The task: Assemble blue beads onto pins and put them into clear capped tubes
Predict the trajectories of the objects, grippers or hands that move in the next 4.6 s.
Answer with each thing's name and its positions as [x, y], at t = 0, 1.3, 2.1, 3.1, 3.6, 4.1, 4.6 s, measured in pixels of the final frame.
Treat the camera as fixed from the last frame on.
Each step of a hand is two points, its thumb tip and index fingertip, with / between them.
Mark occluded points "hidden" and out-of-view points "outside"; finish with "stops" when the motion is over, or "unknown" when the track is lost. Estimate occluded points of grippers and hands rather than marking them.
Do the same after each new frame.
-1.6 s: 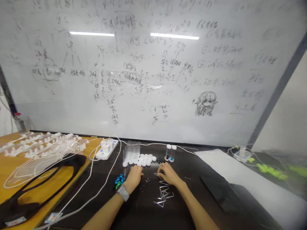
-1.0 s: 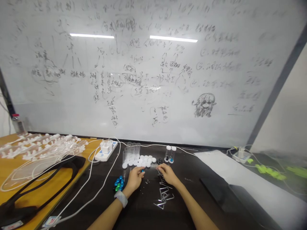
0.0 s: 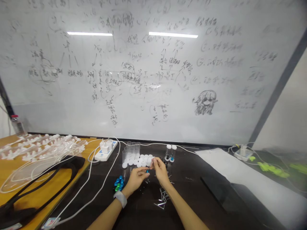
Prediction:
right hand: [155, 159]/[152, 163] [154, 167]/[155, 171] [153, 182]/[151, 183] [149, 168]/[148, 170] stops

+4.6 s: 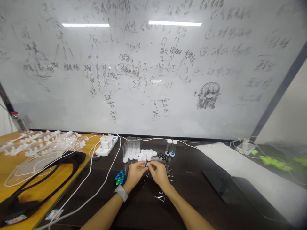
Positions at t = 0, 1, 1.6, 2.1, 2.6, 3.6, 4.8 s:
silver hex key: hidden hidden hidden hidden [162, 180] [152, 161] [150, 165]
right hand: [149, 163]/[147, 166] [149, 164]/[147, 165] [162, 155]/[160, 157] [159, 166]/[160, 165] [163, 182]/[161, 181] [151, 160]/[151, 160] [151, 164]/[149, 165]

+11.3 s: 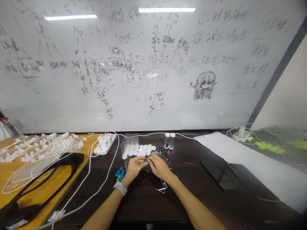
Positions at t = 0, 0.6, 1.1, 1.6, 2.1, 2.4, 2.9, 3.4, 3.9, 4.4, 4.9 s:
right hand: [149, 160]/[147, 162] [150, 159]/[149, 162] [150, 159]/[149, 162] [150, 160]/[148, 161] [150, 159]/[149, 161] [149, 159]/[150, 163] [150, 160]/[147, 161] [148, 160]/[147, 162] [149, 156]/[149, 164] [149, 157]/[148, 166] [154, 155]/[153, 160]

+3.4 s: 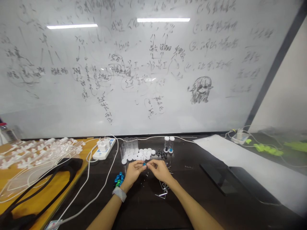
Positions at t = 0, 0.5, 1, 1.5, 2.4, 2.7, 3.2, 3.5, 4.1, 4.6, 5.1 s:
silver hex key: [148, 164] [148, 164] [148, 165] [153, 162] [150, 172] stops
small black knob: hidden hidden hidden hidden [165, 155] [165, 155] [147, 162] stops
left hand: [147, 167]/[145, 163] [146, 166]/[144, 163] [146, 167]/[143, 163] [145, 164]/[141, 162] stops
right hand: [148, 164]/[147, 167] [149, 161]/[148, 169] [149, 161]/[148, 170] [153, 159]/[153, 165] [166, 157]/[164, 156] [167, 157]/[166, 156] [148, 164]/[150, 162] [148, 163]/[148, 162] [148, 164]/[150, 161] [148, 162]/[147, 164] [150, 161]/[149, 166]

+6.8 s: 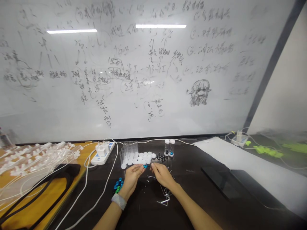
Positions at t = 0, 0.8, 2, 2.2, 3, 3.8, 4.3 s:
right hand: [152, 166]/[151, 170] [151, 167]/[150, 164] [151, 169]/[149, 166] [151, 168]/[149, 165] [150, 168]/[149, 165] [152, 166]/[149, 167] [151, 168]/[149, 164]

